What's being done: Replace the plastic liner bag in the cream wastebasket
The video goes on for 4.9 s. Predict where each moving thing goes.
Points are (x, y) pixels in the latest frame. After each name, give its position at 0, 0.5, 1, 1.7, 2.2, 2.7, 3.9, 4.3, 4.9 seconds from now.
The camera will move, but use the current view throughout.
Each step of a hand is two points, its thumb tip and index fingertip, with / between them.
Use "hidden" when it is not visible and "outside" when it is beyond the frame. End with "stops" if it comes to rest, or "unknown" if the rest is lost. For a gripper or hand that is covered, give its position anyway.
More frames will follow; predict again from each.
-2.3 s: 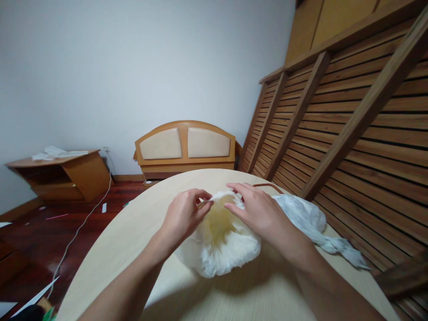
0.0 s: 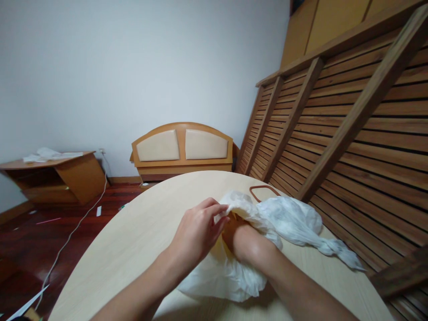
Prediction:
cream wastebasket: (221, 245) (216, 240) (214, 240) (214, 238) (219, 239) (219, 244) (220, 249) (221, 250) (223, 245)
translucent white liner bag: (224, 259) (216, 255) (212, 253) (211, 252) (219, 248) (223, 259) (226, 271) (226, 271) (229, 261)
left hand: (225, 216)/(230, 211) (217, 210)/(221, 206) (210, 206)/(212, 202) (202, 201)/(204, 200) (207, 207)/(204, 196) (208, 209)/(210, 206) (215, 219)/(219, 220) (215, 217)/(220, 218) (210, 209)/(212, 208)

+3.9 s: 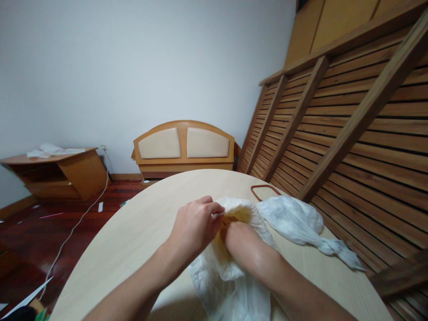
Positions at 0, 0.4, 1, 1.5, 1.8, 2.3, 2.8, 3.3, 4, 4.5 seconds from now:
cream wastebasket: (223, 245) (224, 245) (226, 241) (223, 239) (218, 236) (217, 229) (216, 222) (210, 219) (215, 212) (216, 212)
translucent white liner bag: (229, 266) (229, 266) (231, 257) (228, 254) (221, 249) (221, 243) (217, 237) (211, 230) (216, 222) (217, 222)
left hand: (218, 215)/(222, 217) (219, 214)/(223, 215) (213, 206)/(216, 205) (213, 200)/(213, 200) (212, 196)/(209, 195) (220, 199)/(218, 188) (204, 218)/(207, 218) (196, 215)/(200, 210) (195, 209)/(193, 192) (201, 214)/(194, 194)

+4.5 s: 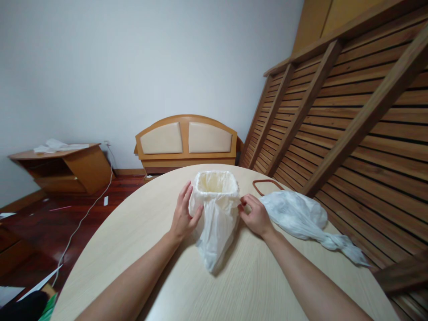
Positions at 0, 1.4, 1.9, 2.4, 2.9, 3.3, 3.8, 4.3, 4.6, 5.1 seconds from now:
translucent white liner bag: (216, 215) (216, 214) (217, 210) (219, 212) (215, 206) (217, 205) (221, 204) (227, 210) (226, 206) (224, 209)
left hand: (200, 207)/(193, 187) (198, 209)/(192, 195) (193, 204)/(194, 206) (206, 221)/(207, 216) (227, 238)/(226, 241) (223, 234)/(225, 236) (230, 235)/(240, 228) (207, 199)/(212, 190) (204, 194)/(207, 192) (206, 193)/(209, 192)
right hand: (240, 206)/(242, 208) (243, 201)/(246, 203) (237, 208)/(236, 210) (256, 196)/(253, 199) (253, 200)/(250, 201) (248, 204)/(250, 202) (254, 205)/(253, 201) unknown

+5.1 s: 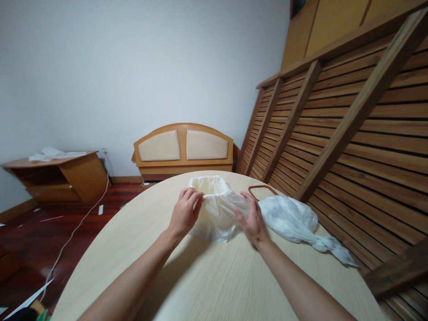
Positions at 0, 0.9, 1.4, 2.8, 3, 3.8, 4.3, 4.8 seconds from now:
cream wastebasket: (211, 209) (221, 220) (221, 221) (220, 222) (217, 223) (217, 223) (218, 225) (213, 229)
translucent white liner bag: (217, 212) (229, 222) (227, 225) (226, 227) (223, 228) (223, 228) (222, 229) (217, 236)
brown rectangular rim ring: (263, 193) (263, 193) (263, 193) (241, 187) (244, 171) (204, 190) (203, 187) (210, 192)
left hand: (202, 198)/(205, 197) (217, 215)/(220, 213) (217, 217)/(213, 191) (214, 211)/(218, 211) (203, 197)/(208, 198) (194, 182)/(194, 187) (192, 184)/(194, 190) (192, 185)/(192, 178)
right hand: (237, 209)/(243, 193) (238, 182)/(233, 174) (237, 186)/(231, 179) (245, 195)/(240, 195) (248, 180)/(245, 176) (231, 193)/(226, 191) (229, 188)/(225, 189) (229, 179)/(222, 181)

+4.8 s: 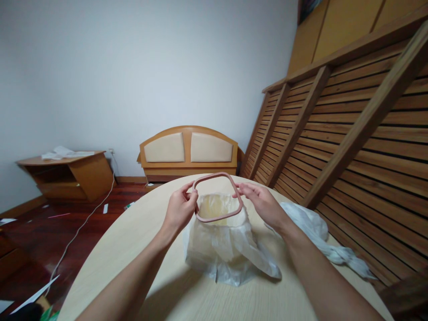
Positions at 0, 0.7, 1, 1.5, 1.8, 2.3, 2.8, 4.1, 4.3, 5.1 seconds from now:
brown rectangular rim ring: (218, 197) (225, 216) (216, 203) (220, 201) (221, 203) (220, 203) (221, 207) (222, 209) stops
left hand: (200, 189)/(199, 182) (211, 194)/(208, 188) (204, 188)/(201, 185) (207, 189)/(207, 188) (207, 189)/(206, 189) (204, 191)/(206, 190) (206, 194)/(205, 191) (209, 198)/(208, 192) stops
right hand: (238, 185)/(229, 186) (235, 190)/(232, 193) (233, 212)/(232, 177) (234, 226)/(231, 182) (233, 226)/(232, 182) (232, 228)/(232, 183) (232, 233)/(231, 187) stops

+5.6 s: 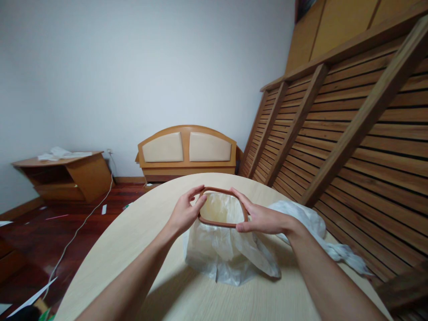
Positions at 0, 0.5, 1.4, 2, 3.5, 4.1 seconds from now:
left hand: (210, 195)/(208, 186) (214, 202)/(207, 182) (208, 204)/(206, 183) (202, 201)/(203, 184) stops
right hand: (233, 228)/(230, 187) (232, 211)/(230, 186) (236, 204)/(226, 191) (233, 194)/(228, 185) (237, 197)/(226, 195) (236, 190)/(226, 189)

